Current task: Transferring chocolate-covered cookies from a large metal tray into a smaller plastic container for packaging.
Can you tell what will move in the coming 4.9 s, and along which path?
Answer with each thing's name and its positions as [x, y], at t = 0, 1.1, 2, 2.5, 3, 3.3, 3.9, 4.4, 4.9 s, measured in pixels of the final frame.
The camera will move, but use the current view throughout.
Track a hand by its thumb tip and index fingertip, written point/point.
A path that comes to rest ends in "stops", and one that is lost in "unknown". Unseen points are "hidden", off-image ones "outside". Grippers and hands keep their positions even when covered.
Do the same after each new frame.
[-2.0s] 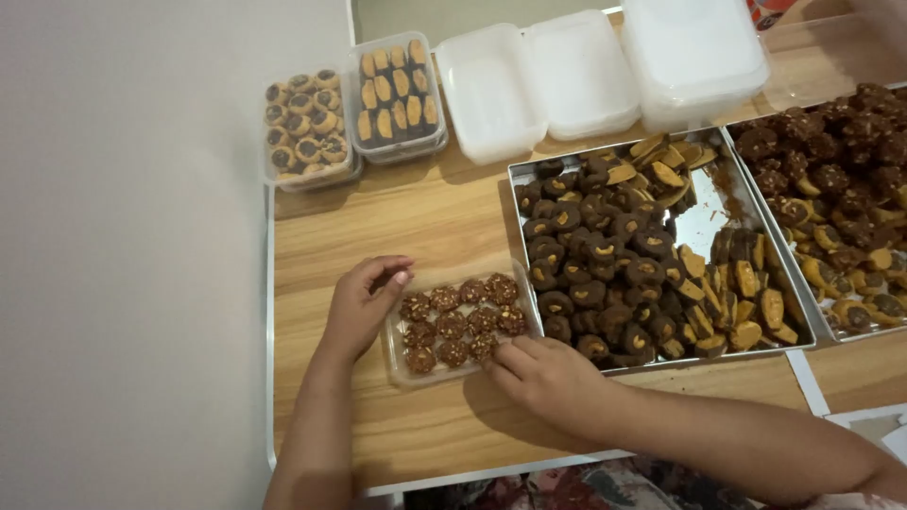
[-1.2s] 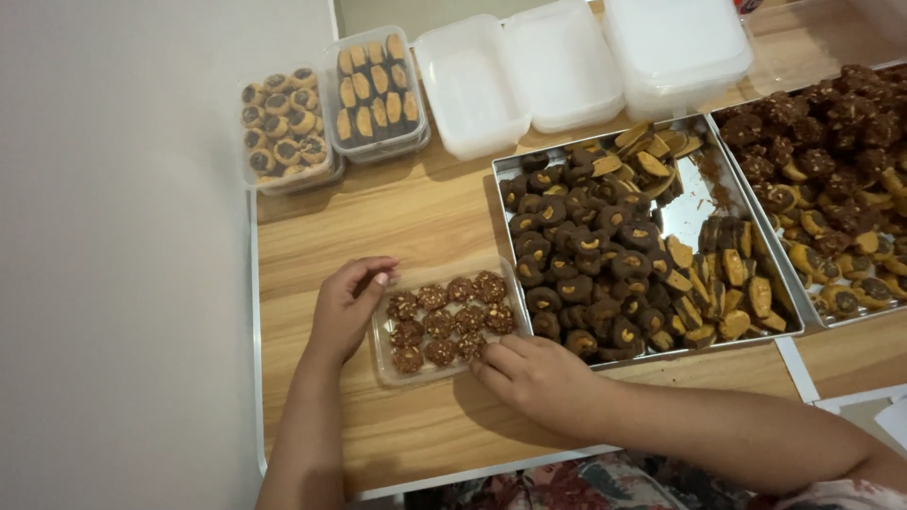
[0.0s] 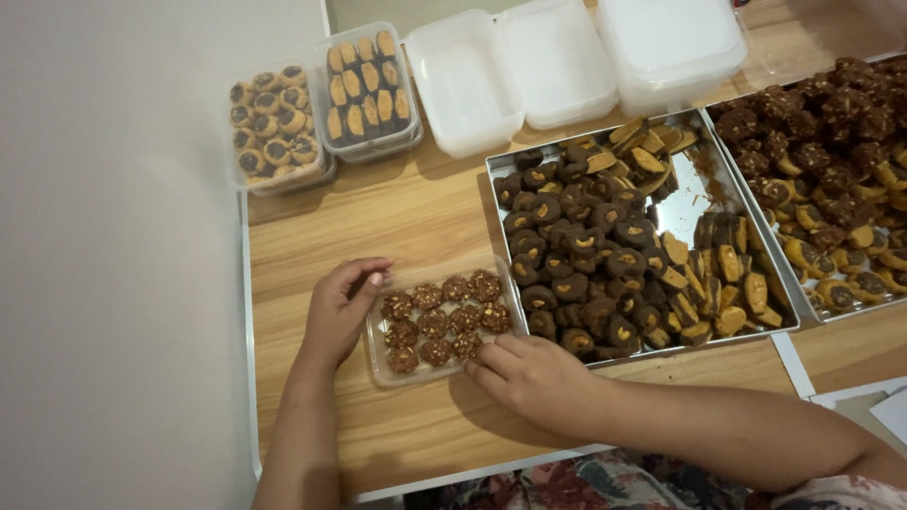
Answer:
right hand: [483, 374]/[472, 365] [505, 299]/[497, 288] [521, 272]/[522, 257] [522, 287]/[515, 277] [608, 209]/[611, 198] [613, 214]/[617, 204] [564, 248]/[556, 245] [534, 307]/[537, 298] [558, 287]/[552, 281]

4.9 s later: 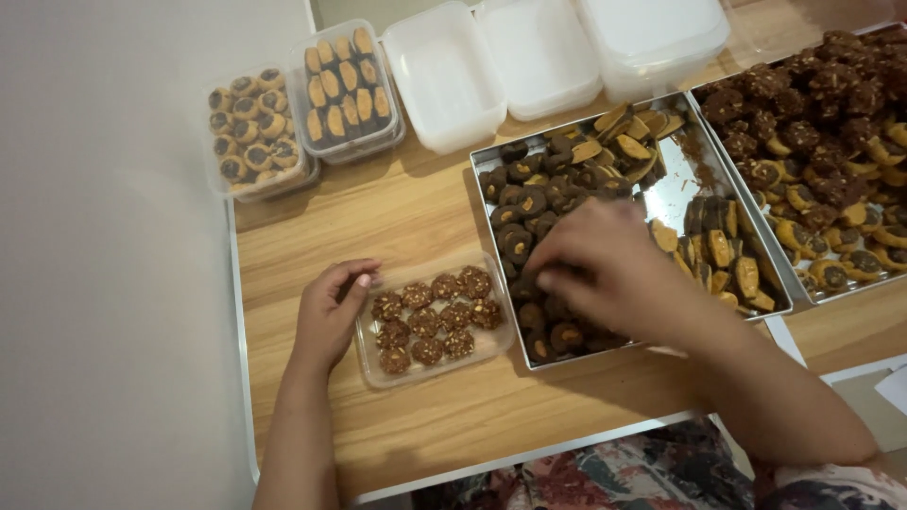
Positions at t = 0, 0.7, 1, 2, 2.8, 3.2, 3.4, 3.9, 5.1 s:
right hand: [540, 280]/[535, 275] [608, 209]/[604, 212] [609, 205]/[605, 210] [528, 290]/[538, 289] [715, 134]/[723, 127] [887, 102]/[899, 99] [891, 101]/[893, 103] [894, 91]/outside [837, 80]/[887, 41]

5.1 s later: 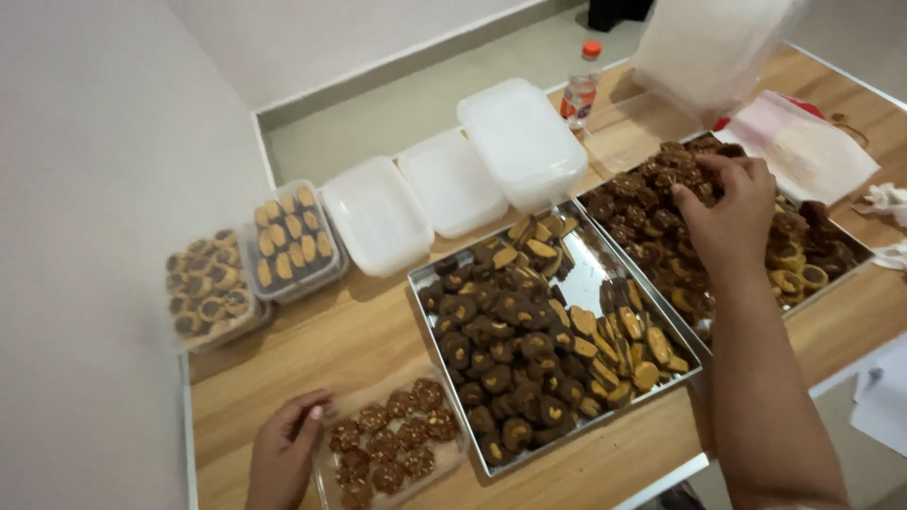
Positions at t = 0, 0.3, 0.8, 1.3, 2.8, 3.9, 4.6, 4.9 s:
right hand: [678, 187]/[699, 159] [671, 188]/[689, 162] [662, 188]/[681, 162] [663, 189]/[681, 166] [659, 188]/[679, 164] stops

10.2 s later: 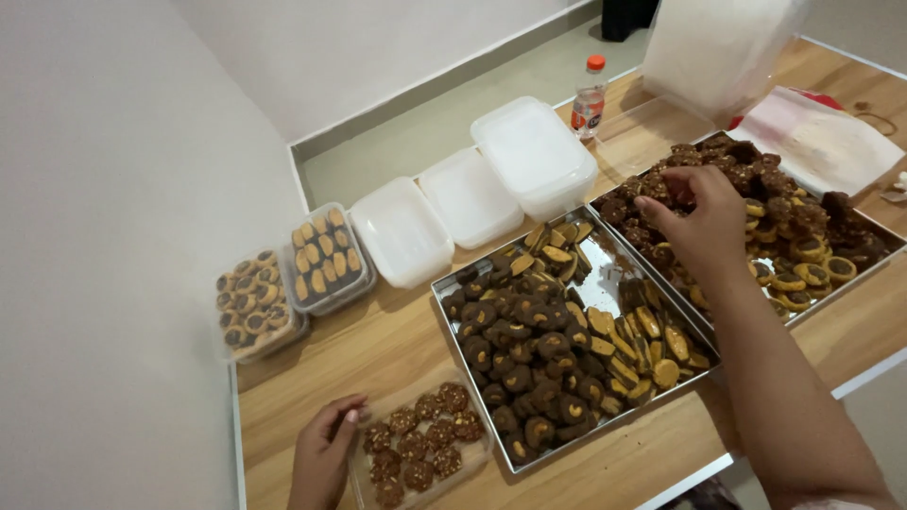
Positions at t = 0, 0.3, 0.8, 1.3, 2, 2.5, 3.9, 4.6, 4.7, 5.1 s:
round chocolate cookie with chopped nuts: [653, 186] [633, 196] [608, 210] [564, 212] [517, 247] [503, 300] [479, 445] stops
left hand: [353, 411]/[365, 400] [355, 411]/[368, 397] [356, 412]/[368, 399] [357, 412]/[369, 399] [359, 411]/[370, 395] [358, 407]/[369, 394] [351, 410]/[361, 394] [374, 423]/[371, 417] stops
right hand: [637, 200]/[663, 176] [619, 212]/[643, 187] [594, 230]/[613, 196] [553, 234]/[567, 199] [517, 266]/[513, 232] [507, 322]/[496, 287] [498, 444]/[477, 441] [489, 423]/[468, 425] [486, 419]/[468, 419] [493, 415]/[481, 407]

